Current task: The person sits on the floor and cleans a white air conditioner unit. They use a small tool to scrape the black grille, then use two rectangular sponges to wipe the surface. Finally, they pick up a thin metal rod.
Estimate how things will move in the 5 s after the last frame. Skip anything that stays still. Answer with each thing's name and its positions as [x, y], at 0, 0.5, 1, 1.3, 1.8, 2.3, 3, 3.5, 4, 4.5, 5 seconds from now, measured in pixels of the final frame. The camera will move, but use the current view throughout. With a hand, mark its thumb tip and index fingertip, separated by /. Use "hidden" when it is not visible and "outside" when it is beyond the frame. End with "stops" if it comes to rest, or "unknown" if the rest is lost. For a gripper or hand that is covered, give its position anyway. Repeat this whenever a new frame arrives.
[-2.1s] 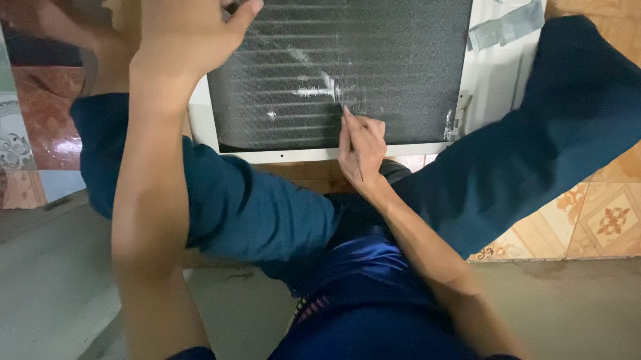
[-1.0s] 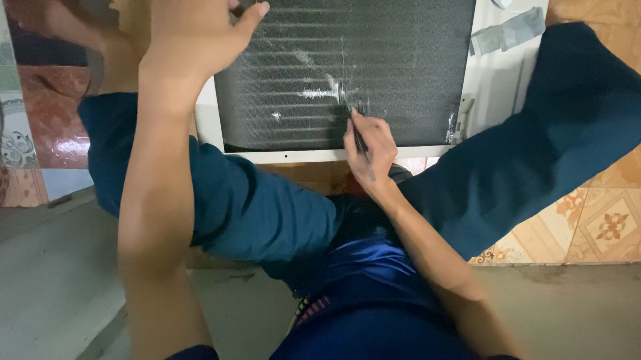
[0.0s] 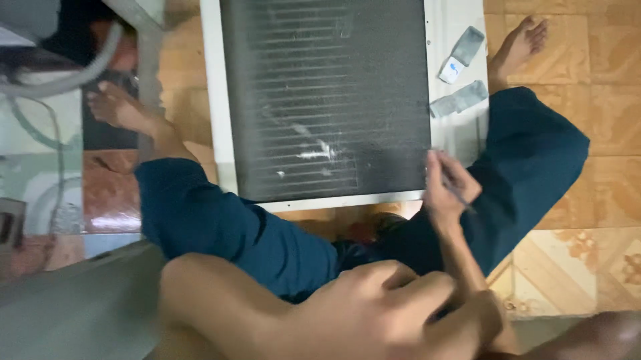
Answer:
thin metal tweezers: [454, 191] [484, 194] [450, 181] [396, 184] [362, 165] [362, 165] [358, 158] [354, 114] [361, 121] [362, 121] [355, 120]
right hand: [434, 157]/[437, 152] [470, 153]/[455, 157] [423, 159]/[433, 149] [377, 169]/[382, 158] [348, 156]/[352, 145] [347, 157]/[350, 145] [347, 153]/[346, 142] [342, 126]/[341, 122] [348, 129]/[345, 124] stops

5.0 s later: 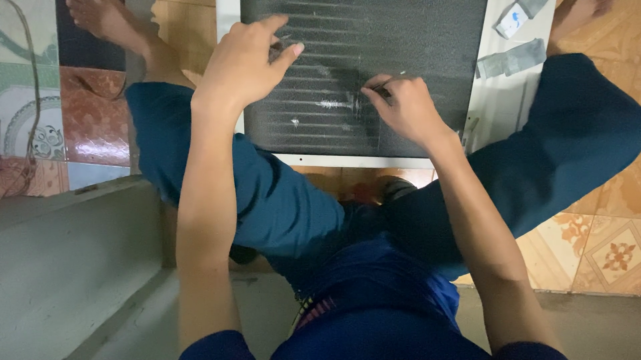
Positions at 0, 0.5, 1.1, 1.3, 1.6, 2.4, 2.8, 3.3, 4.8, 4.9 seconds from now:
thin metal tweezers: [382, 85] [387, 85] [385, 84] [374, 81] [372, 70] [372, 63] [374, 57] [373, 57] [373, 62] [373, 63]
right hand: [371, 92]/[371, 91] [371, 95]/[368, 90] [371, 93]/[368, 89] [366, 87]/[364, 84] [367, 70]/[371, 76] [362, 74]/[363, 82] [363, 68]/[363, 73] [362, 65]/[363, 69] [367, 70]/[363, 70] [366, 70]/[363, 72]

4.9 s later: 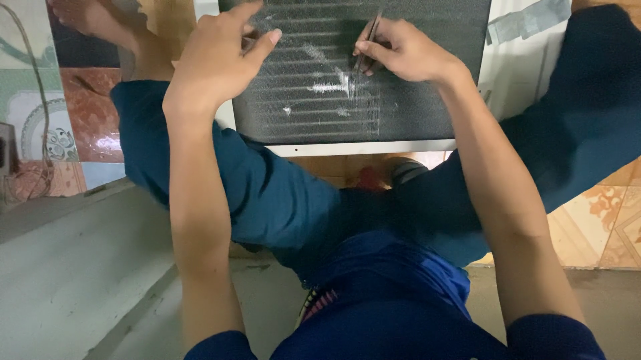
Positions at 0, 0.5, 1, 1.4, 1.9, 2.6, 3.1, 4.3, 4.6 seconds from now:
thin metal tweezers: [369, 38] [367, 38] [365, 45] [368, 37] [369, 34] [366, 33] [362, 36] [368, 25] [362, 30]
right hand: [361, 47]/[359, 49] [362, 47]/[359, 48] [359, 55]/[354, 59] [361, 44]/[357, 48] [362, 41]/[358, 44] [358, 41]/[355, 44] [355, 43]/[355, 46] [354, 43]/[354, 49] [347, 51]/[359, 60]

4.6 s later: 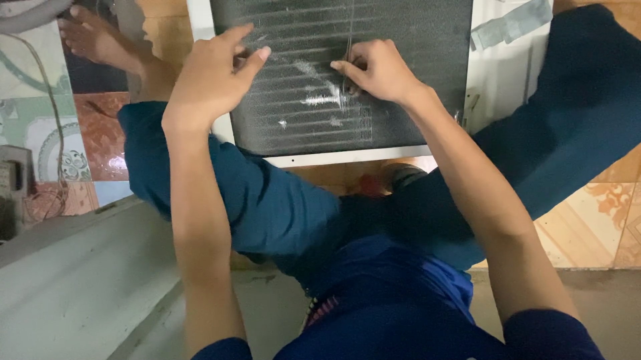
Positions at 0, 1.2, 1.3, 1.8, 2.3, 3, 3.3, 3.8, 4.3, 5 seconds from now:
thin metal tweezers: [350, 48] [352, 46] [352, 48] [353, 47] [352, 49] [350, 49] [351, 50] [357, 41] [360, 44] [370, 31]
right hand: [337, 67]/[348, 75] [344, 58]/[348, 65] [343, 58]/[347, 65] [340, 59]/[347, 70] [339, 61]/[347, 74] [341, 56]/[347, 68] [339, 60]/[348, 73] [343, 61]/[344, 68] stops

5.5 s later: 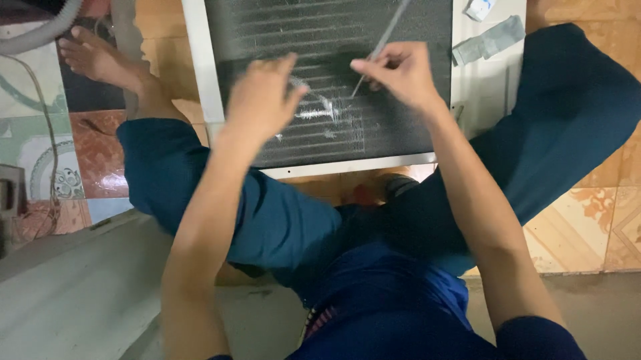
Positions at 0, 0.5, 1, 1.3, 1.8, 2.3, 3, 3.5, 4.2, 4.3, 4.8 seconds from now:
thin metal tweezers: [380, 47] outside outside outside outside outside stops
grey rectangular plate with white and blue label: [482, 7] [482, 7] [482, 7] outside outside [287, 38] [325, 100] [327, 98] [330, 94] stops
plain grey rectangular plate: [488, 41] [488, 41] [488, 41] [488, 41] [488, 41] [484, 51] [486, 43] [542, 23] [411, 110] stops
left hand: [304, 90]/[294, 54] [355, 142]/[344, 91] [449, 59]/[440, 49] [472, 18]/outside outside [273, 45]/[275, 32] [329, 100]/[337, 85] [331, 99]/[337, 84] [338, 93]/[346, 83] stops
right hand: [361, 68]/[371, 74] outside outside outside outside [482, 87]/[498, 42] [469, 54]/[506, 34] [531, 30]/[538, 41] [401, 118]/[402, 120] [399, 119]/[401, 121] [395, 118]/[401, 118]

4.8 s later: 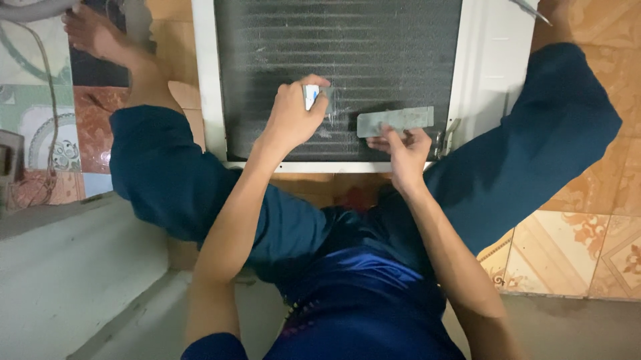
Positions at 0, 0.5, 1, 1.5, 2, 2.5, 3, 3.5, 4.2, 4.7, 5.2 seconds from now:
grey rectangular plate with white and blue label: [316, 97] [318, 94] [321, 92] [334, 90] [323, 98] [321, 97] [324, 97] [326, 101] [315, 101] [314, 92] [315, 92]
plain grey rectangular plate: [395, 121] [394, 123] [381, 114] [381, 107] [369, 107] [363, 106] [366, 103] [381, 105] [370, 108] stops
left hand: [325, 97]/[334, 87] [323, 93]/[333, 85] [326, 91]/[331, 86] [335, 90]/[336, 89] [332, 94]/[336, 96] [331, 90]/[330, 104] [333, 90]/[331, 104] [333, 97]/[330, 113] [327, 91]/[329, 109] [325, 80]/[331, 90] [327, 84]/[330, 85]
right hand: [384, 126]/[390, 127] [384, 127]/[389, 127] [361, 119]/[364, 128] [368, 114]/[366, 117] [351, 110]/[359, 136] [351, 110]/[362, 140] [350, 108]/[361, 136] [364, 108]/[375, 135] [355, 112]/[367, 141] [355, 115]/[368, 141] [358, 115]/[364, 133]

